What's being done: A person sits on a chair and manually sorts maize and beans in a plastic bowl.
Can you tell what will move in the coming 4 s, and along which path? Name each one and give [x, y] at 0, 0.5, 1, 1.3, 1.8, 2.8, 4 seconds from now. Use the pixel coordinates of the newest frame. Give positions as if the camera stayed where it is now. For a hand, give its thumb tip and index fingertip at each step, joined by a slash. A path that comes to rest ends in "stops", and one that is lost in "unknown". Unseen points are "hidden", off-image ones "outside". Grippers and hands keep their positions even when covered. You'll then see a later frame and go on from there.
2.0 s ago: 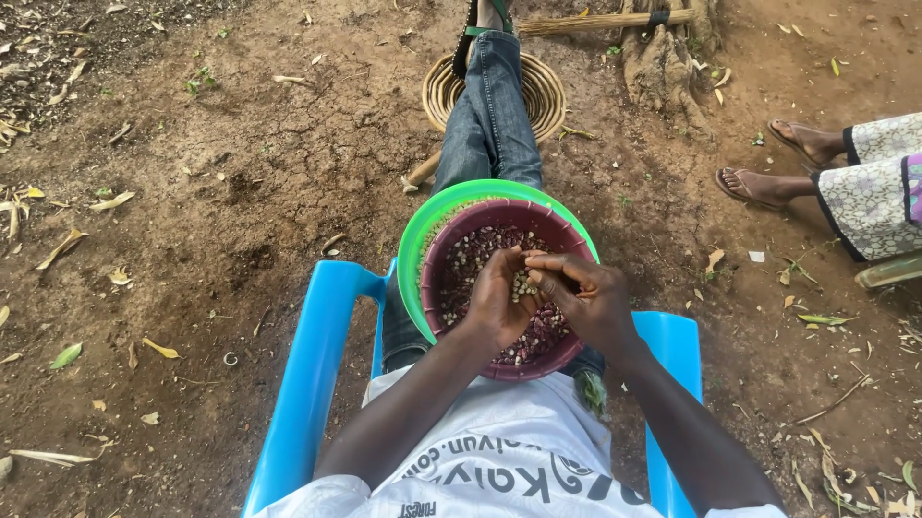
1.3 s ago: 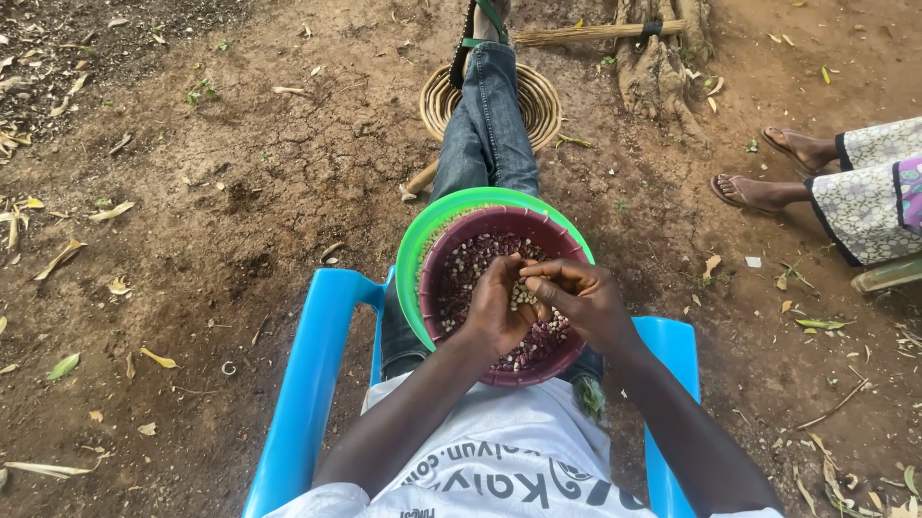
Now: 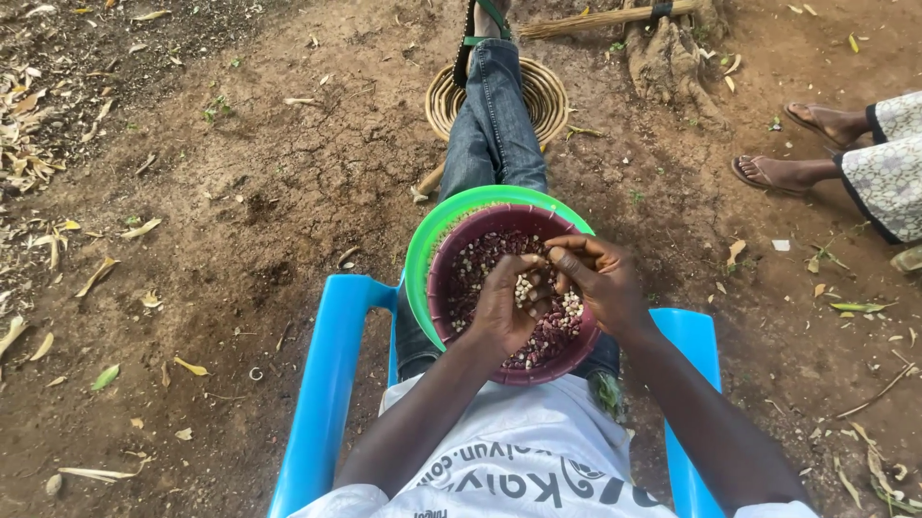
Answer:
handful of pale maize kernels: [526, 289] [522, 267] [531, 275] [537, 280] hidden hidden hidden
left hand: [530, 261]/[536, 260] [526, 264]/[533, 257] [568, 283]/[564, 253] [538, 269]/[537, 254] [514, 246]/[517, 243] [531, 291]/[544, 282] [497, 245]/[533, 239]
right hand: [549, 252]/[546, 241] [566, 244]/[512, 251] [563, 248]/[535, 266] [564, 238]/[544, 259] [649, 199]/[573, 202] [558, 288]/[540, 286] [521, 279]/[515, 268]

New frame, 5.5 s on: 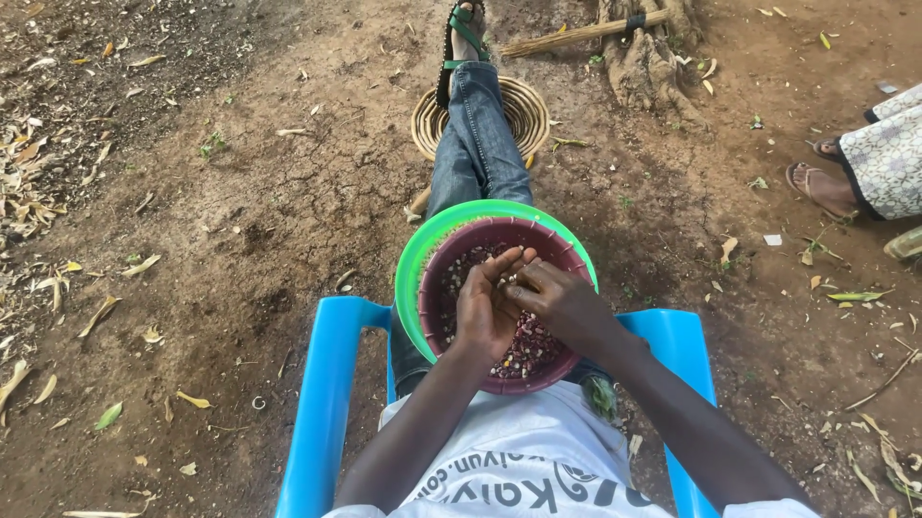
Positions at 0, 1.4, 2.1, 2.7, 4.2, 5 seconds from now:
handful of pale maize kernels: [506, 283] [487, 279] [495, 282] [511, 294] [496, 288] [510, 292]
left hand: [494, 264]/[518, 251] [471, 260]/[483, 257] [479, 262]/[491, 260] [497, 267]/[522, 258] [481, 264]/[493, 267] [497, 265]/[524, 259]
right hand: [519, 291]/[512, 295] [526, 303]/[526, 307] [534, 302]/[535, 299] [524, 290]/[503, 276] [553, 303]/[552, 306] [506, 292]/[501, 281]

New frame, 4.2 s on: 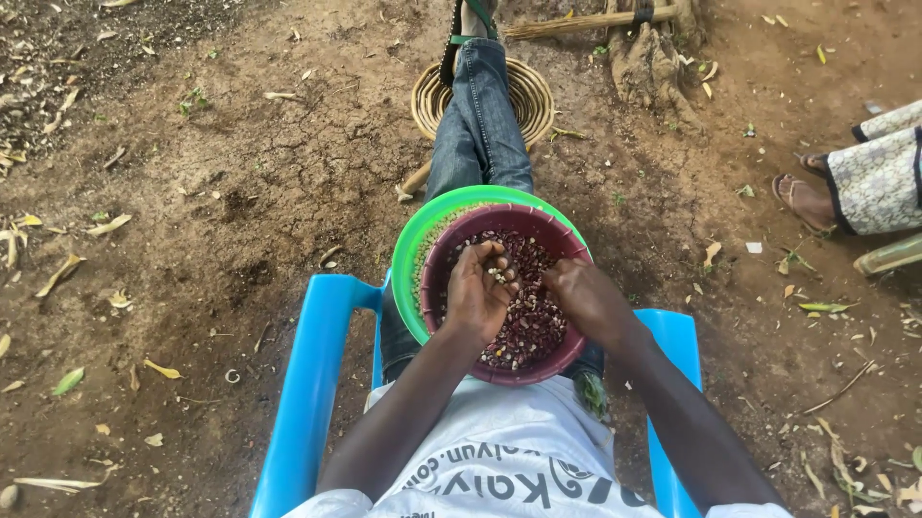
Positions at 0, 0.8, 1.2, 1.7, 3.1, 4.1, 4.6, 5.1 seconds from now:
handful of pale maize kernels: [500, 273] [513, 279] [480, 267] hidden hidden [485, 270] [506, 276] [480, 267]
left hand: [486, 247]/[499, 251] [503, 249]/[530, 246] [459, 240]/[466, 256] [451, 234]/[453, 253] [446, 232]/[444, 256] [471, 240]/[486, 244] [486, 245]/[511, 245] [463, 240]/[477, 246]
right hand: [553, 292]/[551, 295] [515, 279]/[511, 267] [543, 261]/[539, 247] [534, 309]/[535, 312] [498, 306]/[504, 312] [522, 267]/[516, 266] [517, 268]/[515, 254] [518, 317]/[518, 314]

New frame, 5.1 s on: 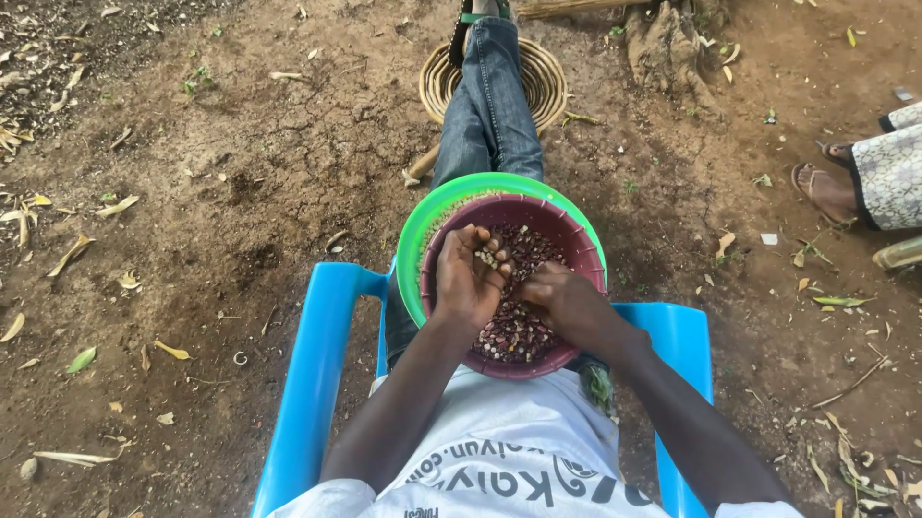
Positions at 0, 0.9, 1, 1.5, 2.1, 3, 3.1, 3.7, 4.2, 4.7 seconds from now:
left hand: [470, 230]/[484, 236] [475, 227]/[487, 236] [473, 227]/[486, 236] [473, 227]/[484, 235] [473, 228]/[484, 236] [481, 230]/[476, 254] [480, 228]/[475, 253] [479, 230]/[467, 262] stops
right hand: [525, 309]/[526, 306] [533, 290]/[523, 279] [530, 286]/[520, 278] [545, 295]/[539, 290] [550, 304]/[545, 308] [527, 293]/[525, 292] [522, 307]/[525, 308] [537, 276]/[531, 271] [520, 310]/[518, 312] [529, 291]/[529, 292]

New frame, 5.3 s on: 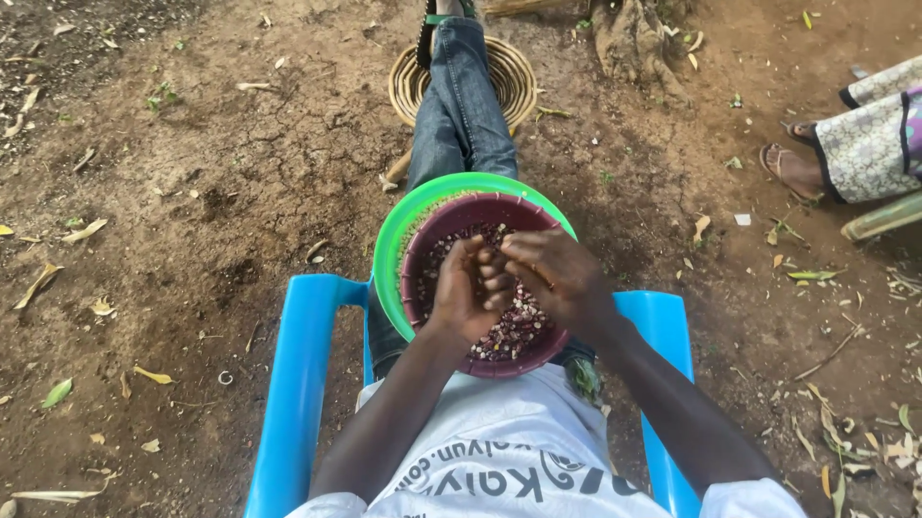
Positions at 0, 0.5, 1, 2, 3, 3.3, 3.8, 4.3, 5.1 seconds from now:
left hand: [481, 239]/[481, 260] [465, 233]/[457, 263] [464, 233]/[457, 262] [467, 236]/[488, 237] [436, 227]/[433, 255] [436, 226]/[431, 254] [441, 225]/[436, 254] [445, 225]/[443, 252] [463, 235]/[485, 241]
right hand: [505, 267]/[501, 254] [528, 301]/[527, 313] [518, 296]/[528, 313] [498, 282]/[489, 281] [493, 336]/[491, 341] [508, 299]/[500, 293] [495, 317]/[496, 323] [503, 287]/[493, 281] [491, 262]/[481, 237]

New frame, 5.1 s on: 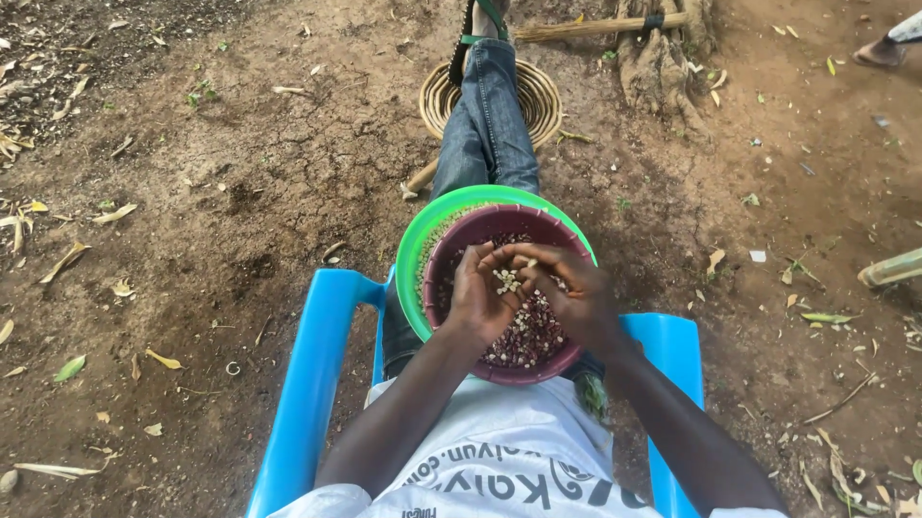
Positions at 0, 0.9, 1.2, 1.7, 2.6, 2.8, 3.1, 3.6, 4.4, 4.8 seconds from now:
left hand: [488, 243]/[509, 251] [478, 235]/[468, 265] [482, 233]/[471, 262] [483, 240]/[484, 260] [480, 239]/[470, 271] [482, 239]/[471, 271] [482, 239]/[470, 270] [484, 238]/[472, 269] [487, 237]/[505, 244] [536, 264]/[545, 263]
right hand: [516, 270]/[510, 244] [514, 326]/[523, 335] [513, 329]/[519, 338] [526, 289]/[525, 280] [544, 300]/[544, 310] [537, 303]/[548, 320] [533, 293]/[540, 323] [533, 310]/[543, 311] [537, 261]/[552, 221] [535, 260]/[503, 250]

